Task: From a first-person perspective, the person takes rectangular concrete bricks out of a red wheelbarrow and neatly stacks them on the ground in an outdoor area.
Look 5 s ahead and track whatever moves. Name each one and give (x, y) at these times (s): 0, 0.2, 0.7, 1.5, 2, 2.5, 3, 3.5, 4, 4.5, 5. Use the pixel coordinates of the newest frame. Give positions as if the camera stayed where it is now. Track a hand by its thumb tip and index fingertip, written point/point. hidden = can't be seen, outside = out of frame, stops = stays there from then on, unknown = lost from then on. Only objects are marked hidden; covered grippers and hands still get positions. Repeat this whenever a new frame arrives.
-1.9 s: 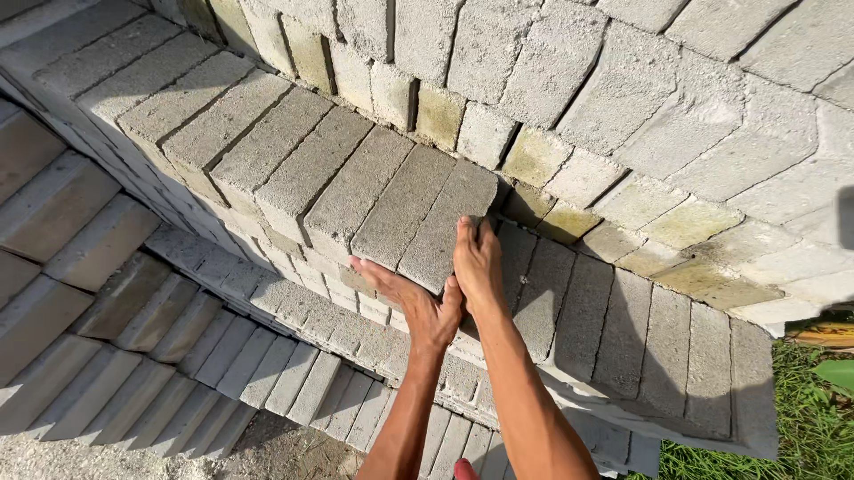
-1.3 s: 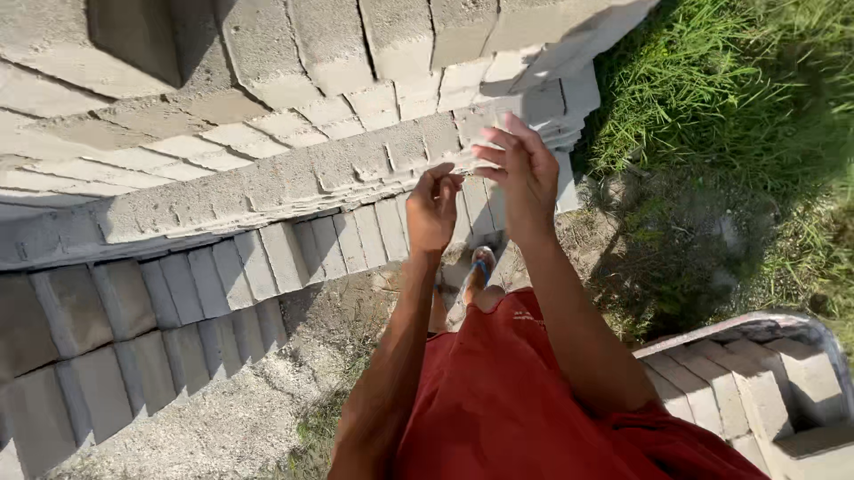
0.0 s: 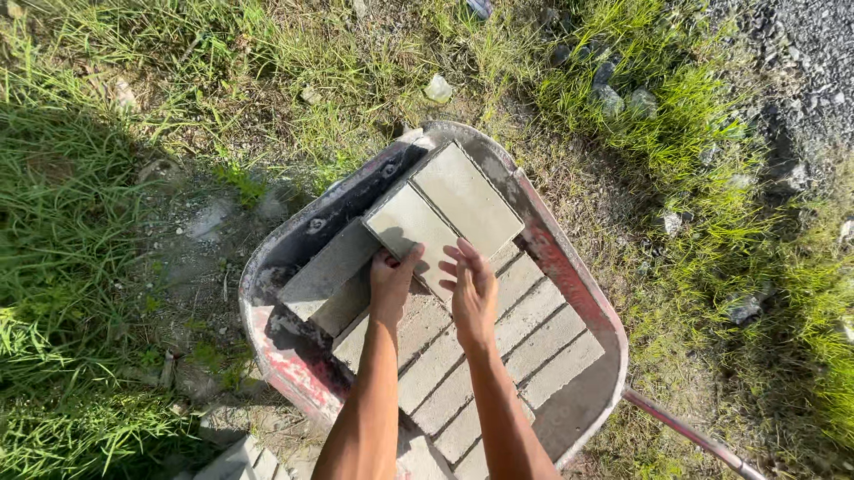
gray concrete brick: (416, 237) (398, 260) outside hidden hidden hidden hidden hidden hidden hidden hidden
gray concrete brick: (467, 200) (467, 200) (467, 200) (467, 200) (467, 200) (467, 200) (467, 200) (467, 200) (473, 195) (402, 335) outside
left hand: (429, 245)/(411, 249) (418, 272)/(388, 270) outside outside outside outside outside (429, 317)/(423, 309) (488, 206)/(458, 213) (397, 349)/(385, 334) outside
right hand: (464, 258)/(457, 240) (456, 261)/(461, 236) outside unknown

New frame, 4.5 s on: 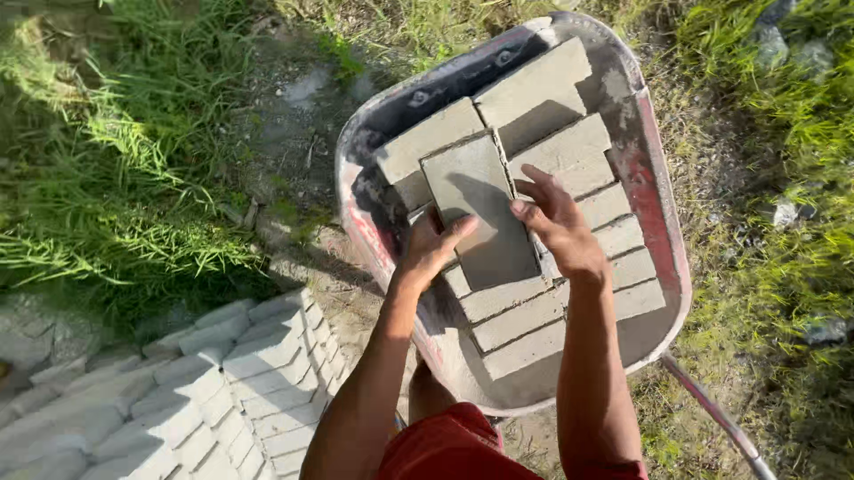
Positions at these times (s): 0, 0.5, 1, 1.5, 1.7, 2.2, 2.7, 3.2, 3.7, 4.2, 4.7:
gray concrete brick: (480, 213) (191, 477) outside outside outside outside stops
gray concrete brick: (424, 140) (424, 140) (424, 140) (424, 140) (424, 140) (424, 140) (424, 140) (424, 140) (424, 140) (424, 140) (467, 153)
left hand: (474, 222)/(461, 212) outside outside outside outside outside (334, 457)/(335, 432) (480, 259)/(481, 240) (560, 181)/(557, 184) (510, 195)/(512, 200) (454, 117)/(446, 127)
right hand: (514, 204)/(525, 168) outside outside outside outside outside (394, 424)/(387, 405) (569, 286)/(578, 268) (579, 262)/(590, 263) (527, 280)/(544, 279) (436, 140)/(478, 183)

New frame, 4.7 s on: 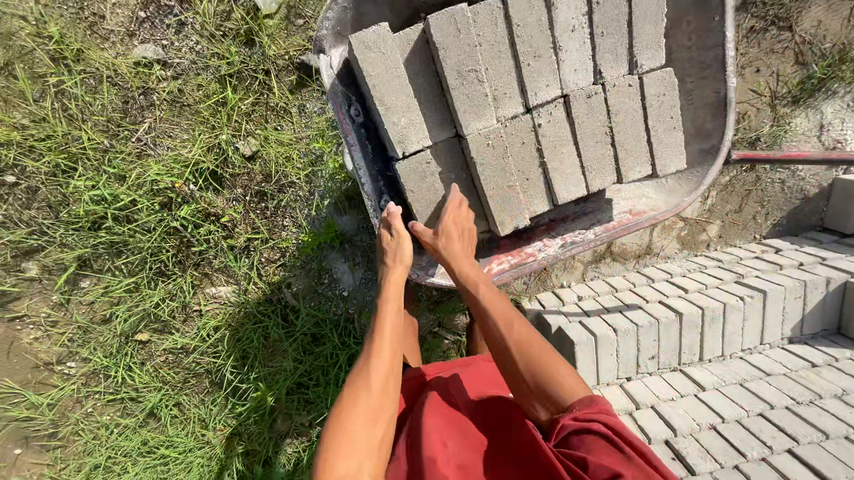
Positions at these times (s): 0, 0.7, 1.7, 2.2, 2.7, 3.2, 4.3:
gray concrete brick: (424, 191) (536, 291) outside outside outside outside outside
gray concrete brick: (390, 88) (390, 88) hidden hidden hidden hidden (415, 58)
left hand: (392, 206)/(395, 204) (518, 260)/(512, 267) outside outside outside outside (380, 97)/(388, 95)
right hand: (411, 226)/(456, 185) (550, 321)/(596, 313) outside outside outside outside (412, 106)/(460, 59)

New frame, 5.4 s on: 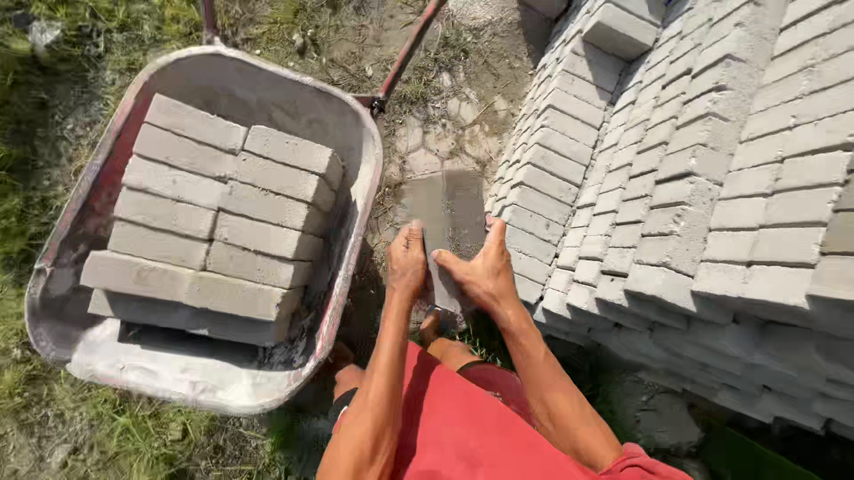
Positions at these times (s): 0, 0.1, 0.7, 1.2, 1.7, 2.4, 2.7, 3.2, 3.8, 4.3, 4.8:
gray concrete brick: (444, 233) (525, 224) outside outside outside stops
left hand: (417, 225)/(428, 242) (505, 197)/(509, 224) outside outside (773, 9)/(726, 7) (217, 258)/(204, 237) (59, 328)/(48, 305) (30, 340)/(38, 313) (30, 321)/(47, 297) (147, 320)/(163, 305) (186, 338)/(205, 330)
right hand: (436, 255)/(483, 222) (530, 234)/(578, 206) outside outside (721, 78)/(719, 72) (258, 210)/(244, 177) (120, 273)/(88, 233) (100, 280)/(71, 243) (112, 268)/(85, 235) (208, 283)/(197, 261) (225, 310)/(221, 294)

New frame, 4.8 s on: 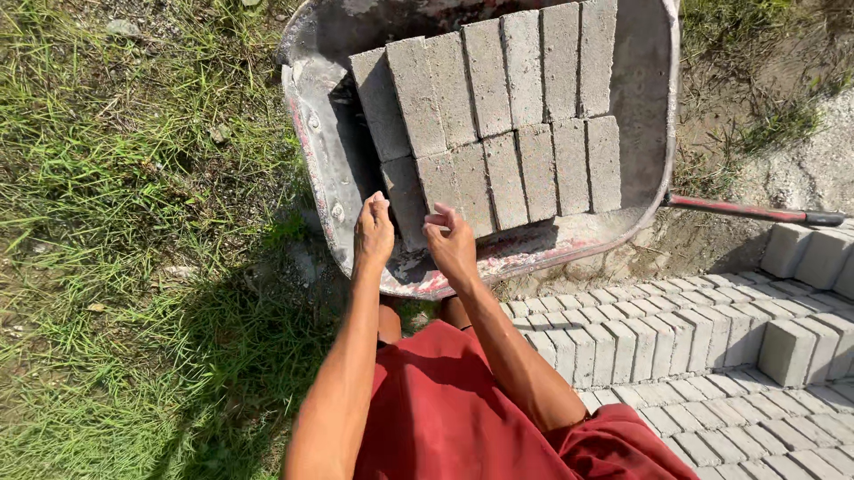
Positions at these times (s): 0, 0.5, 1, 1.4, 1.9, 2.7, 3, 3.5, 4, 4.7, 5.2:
gray concrete brick: (406, 203) (412, 207) (417, 176) (405, 199) (426, 229) outside outside outside outside hidden hidden
left hand: (375, 197)/(382, 195) (403, 187)/(374, 179) (402, 162)/(392, 167) (394, 176)/(374, 173) (403, 202)/(416, 215) outside outside outside outside (804, 469)/(782, 432) (452, 234)/(437, 213)
right hand: (429, 227)/(435, 204) (426, 243)/(434, 245) (421, 221)/(445, 214) (387, 220)/(410, 208) (402, 256)/(450, 255) outside outside outside outside outside/(757, 468) (529, 296)/(533, 271)

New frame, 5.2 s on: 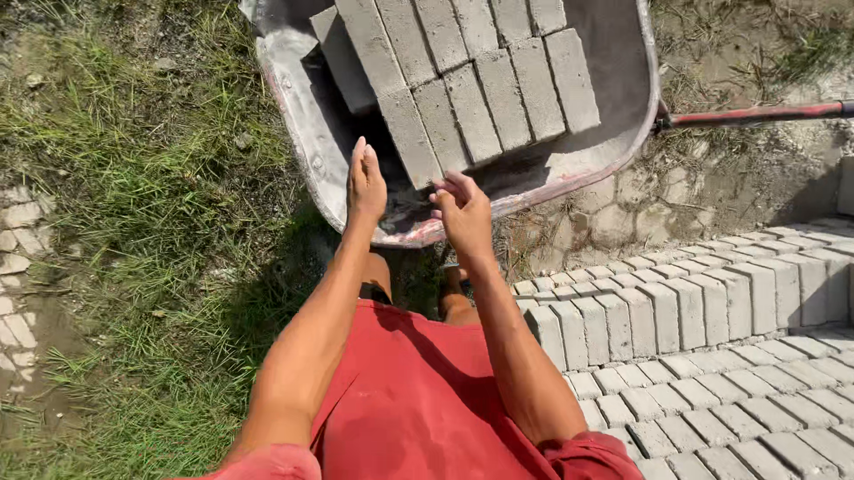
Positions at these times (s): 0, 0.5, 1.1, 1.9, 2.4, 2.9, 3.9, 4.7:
gray concrete brick: (343, 60) (356, 75) (356, 134) outside outside outside hidden hidden
gray concrete brick: (410, 139) (410, 139) (410, 139) (410, 139) (410, 139) (410, 139) (410, 139) (454, 115)
left hand: (370, 151)/(362, 139) (338, 24)/(335, 18) (308, 48)/(319, 64) outside outside outside (502, 195)/(489, 174) (404, 122)/(411, 126)
right hand: (439, 194)/(445, 172) (362, 108)/(370, 114) (391, 192)/(397, 191) outside outside outside (561, 229)/(577, 209) (436, 150)/(480, 122)

